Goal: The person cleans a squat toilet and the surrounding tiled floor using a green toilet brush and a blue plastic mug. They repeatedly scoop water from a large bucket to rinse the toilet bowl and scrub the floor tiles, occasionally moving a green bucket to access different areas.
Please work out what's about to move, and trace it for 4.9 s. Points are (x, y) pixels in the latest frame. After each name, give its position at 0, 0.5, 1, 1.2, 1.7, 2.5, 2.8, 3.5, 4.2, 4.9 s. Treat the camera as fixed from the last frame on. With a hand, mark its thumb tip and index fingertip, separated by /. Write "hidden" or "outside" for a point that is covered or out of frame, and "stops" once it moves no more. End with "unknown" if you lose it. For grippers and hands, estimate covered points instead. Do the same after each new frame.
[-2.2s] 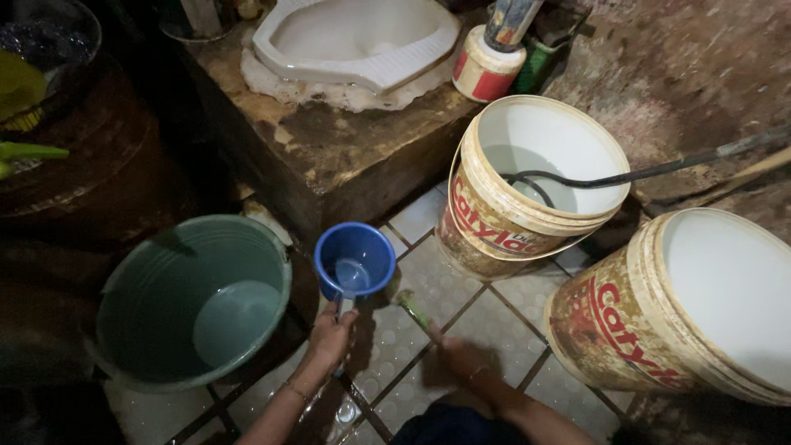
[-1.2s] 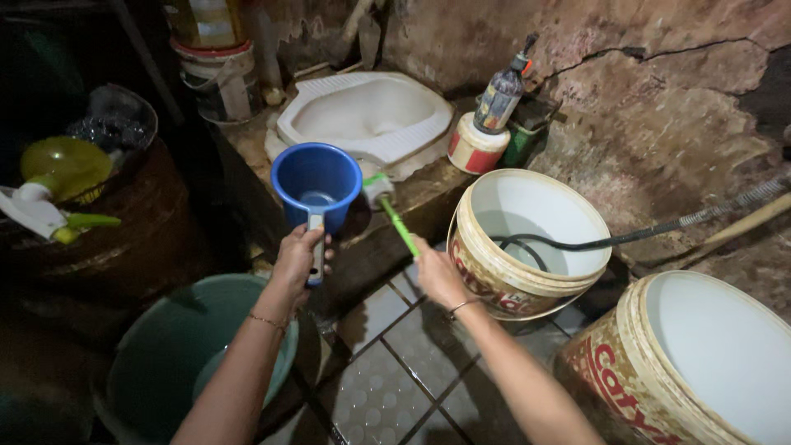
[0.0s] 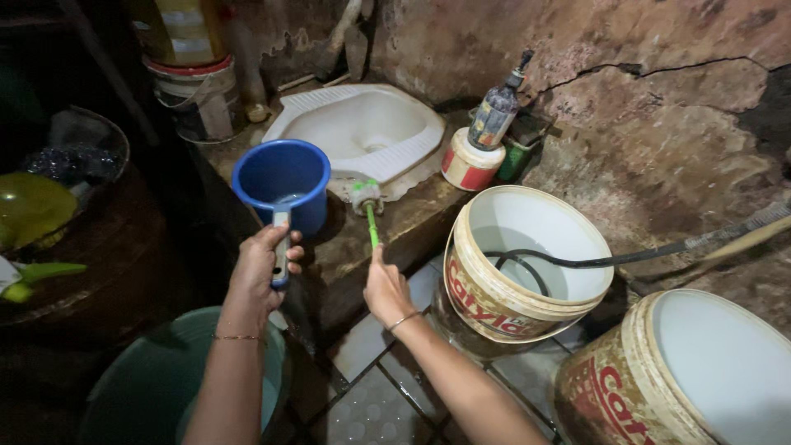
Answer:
blue plastic mug: (282, 187) (236, 187) (263, 191) (278, 191) (293, 191) (287, 217) (295, 226) (295, 221) (304, 207) (282, 176)
green toilet brush: (372, 226) (323, 214) (334, 219) (343, 234) (379, 254) (381, 288) (435, 239) (389, 205) (389, 182) (416, 156)
left hand: (282, 224)/(288, 227) (239, 225)/(246, 230) (273, 230)/(275, 234) (291, 232)/(295, 233) (304, 234)/(310, 234) (301, 265)/(307, 262) (303, 273)/(309, 266) (304, 271)/(308, 257) (317, 258)/(319, 246) (304, 218)/(304, 212)
right hand: (375, 282)/(385, 240) (336, 271)/(339, 227) (351, 277)/(349, 232) (366, 291)/(358, 247) (403, 312)/(397, 269) (419, 341)/(402, 301) (445, 284)/(447, 253) (406, 248)/(406, 215) (392, 221)/(401, 194) (419, 188)/(423, 174)

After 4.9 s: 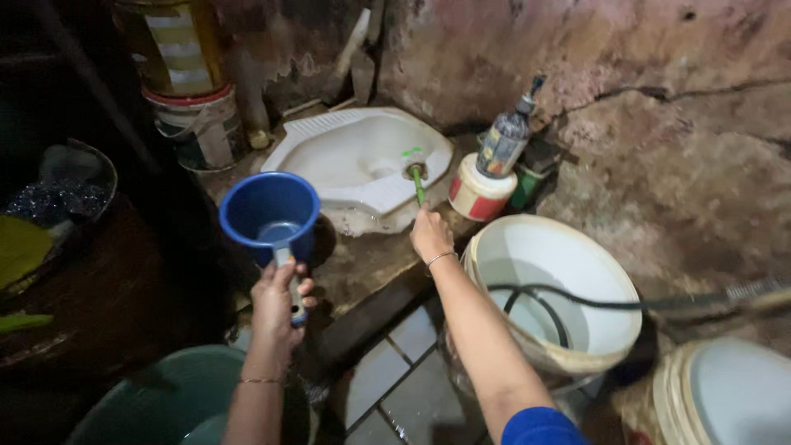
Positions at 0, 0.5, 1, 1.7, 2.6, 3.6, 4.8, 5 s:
blue plastic mug: (269, 219) (281, 204) (281, 203) (285, 196) (230, 209) (212, 206) (268, 210) (267, 211)
green toilet brush: (419, 189) (433, 189) (437, 187) (436, 180) (331, 208) (298, 175) (393, 211) (364, 219)
left hand: (290, 263)/(292, 256) (303, 243)/(303, 239) (303, 240)/(304, 240) (324, 251)/(292, 235) (255, 265)/(242, 243) (232, 261)/(226, 251) (294, 265)/(291, 252) (293, 259)/(295, 256)
right hand: (421, 223)/(427, 207) (422, 217)/(430, 211) (431, 221)/(442, 208) (422, 206)/(435, 198) (350, 270)/(350, 223) (325, 212)/(316, 185) (399, 261)/(405, 223) (385, 269)/(382, 236)

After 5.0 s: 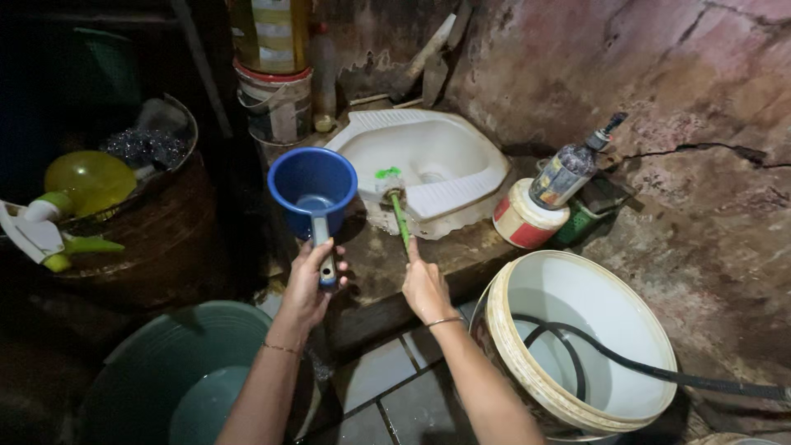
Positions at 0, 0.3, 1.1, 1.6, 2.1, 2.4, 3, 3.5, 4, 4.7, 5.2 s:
green toilet brush: (400, 218) (454, 218) (451, 218) (472, 213) (475, 210) (456, 241) (464, 225) (441, 247) (473, 260) (463, 245) (437, 256)
left hand: (328, 242)/(329, 240) (324, 242)/(328, 240) (334, 251)/(333, 248) (328, 247)/(329, 248) (329, 250)/(331, 245) (329, 250)/(317, 225) stops
right hand: (410, 271)/(414, 238) (445, 268)/(462, 232) (449, 270)/(464, 230) (465, 258)/(483, 226) (468, 250)/(484, 220) (445, 274)/(462, 252) (449, 238)/(449, 236) (428, 277)/(442, 260) (460, 303)/(479, 273) (449, 263)/(456, 257) (422, 288)/(440, 266)

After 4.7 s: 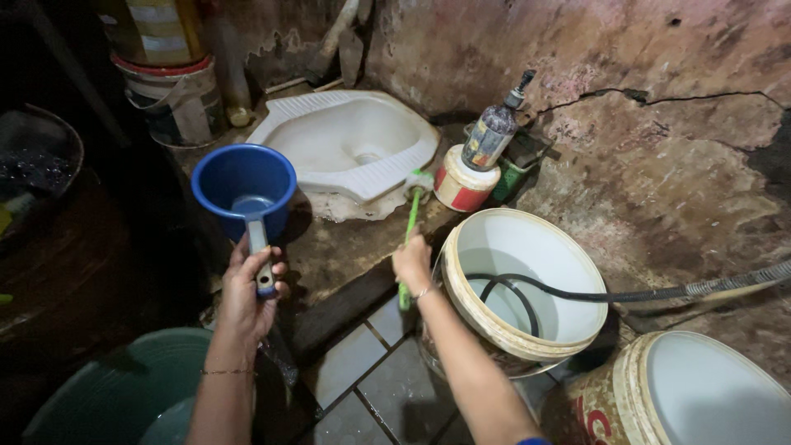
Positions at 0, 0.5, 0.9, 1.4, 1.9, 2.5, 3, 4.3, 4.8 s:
blue plastic mug: (245, 192) (243, 191) (234, 193) (217, 194) (214, 192) (174, 199) (152, 203) (147, 204) (163, 199)
green toilet brush: (412, 221) (388, 236) (348, 248) (327, 233) (330, 224) (305, 219) (246, 182) (248, 219) (298, 270)
left hand: (264, 251)/(254, 228) (255, 248)/(252, 226) (248, 247)/(243, 227) (232, 249)/(229, 228) (228, 247)/(223, 227) (194, 248)/(193, 232) (180, 252)/(174, 238) (175, 254)/(170, 236) (189, 248)/(184, 231)
right hand: (401, 241)/(408, 234) (378, 270)/(392, 245) (347, 318)/(360, 267) (336, 296)/(342, 244) (371, 273)/(351, 227) (346, 258)/(326, 222) (278, 212)/(269, 188) (294, 261)/(275, 222) (355, 321)/(325, 273)

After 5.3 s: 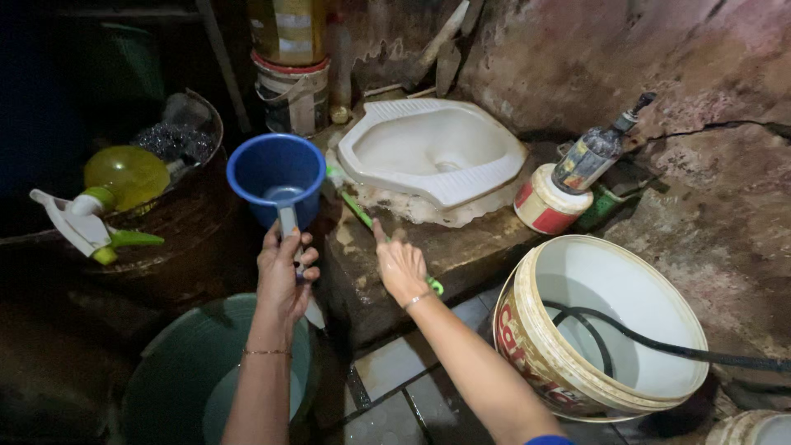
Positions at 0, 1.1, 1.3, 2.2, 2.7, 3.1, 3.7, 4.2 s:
blue plastic mug: (277, 180) (267, 185) (274, 191) (280, 199) (286, 192) (306, 187) (328, 196) (341, 195)
green toilet brush: (358, 211) (339, 174) (356, 195) (382, 207) (403, 198) (385, 192) (452, 218) (496, 212)
left hand: (294, 231)/(286, 213) (290, 234)/(288, 220) (294, 237)/(287, 224) (307, 242)/(295, 235) (314, 239)/(304, 232) (328, 235)/(320, 226) (346, 241)/(340, 234) (355, 242)/(350, 234)
right hand: (393, 252)/(381, 215) (366, 211)/(358, 183) (396, 238)/(379, 201) (425, 256)/(410, 215) (426, 244)/(421, 206) (409, 247)/(409, 204) (462, 265)/(467, 230) (490, 254)/(505, 223)

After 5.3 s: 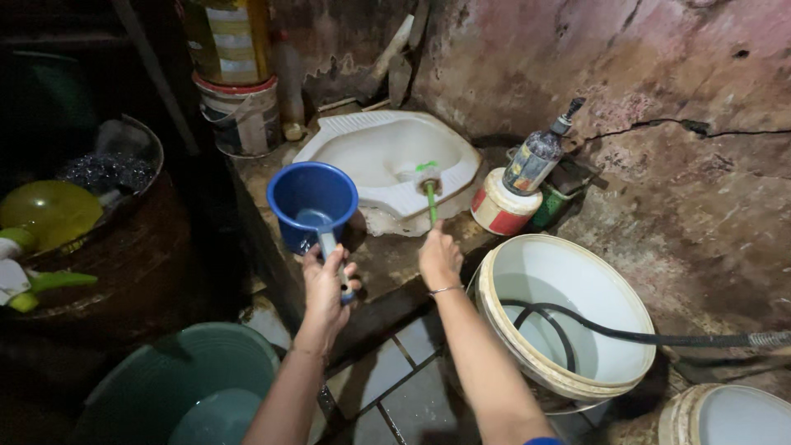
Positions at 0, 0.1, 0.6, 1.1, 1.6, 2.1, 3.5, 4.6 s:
blue plastic mug: (313, 206) (312, 202) (308, 200) (309, 197) (318, 199) (316, 201) (313, 197) (292, 190)
green toilet brush: (431, 206) (416, 212) (428, 206) (444, 197) (458, 197) (457, 197) (449, 204) (390, 210)
left hand: (339, 248)/(324, 239) (343, 242)/(328, 235) (344, 236)/(328, 231) (345, 236)/(329, 229) (349, 238)/(335, 232) (348, 238)/(335, 231) (342, 236)/(331, 231) (318, 237)/(306, 230)
right hand: (433, 239)/(440, 221) (419, 251)/(426, 229) (429, 246)/(438, 221) (441, 228)/(448, 219) (451, 219)/(460, 214) (450, 223)/(460, 213) (438, 235)/(446, 220) (388, 263)/(401, 223)

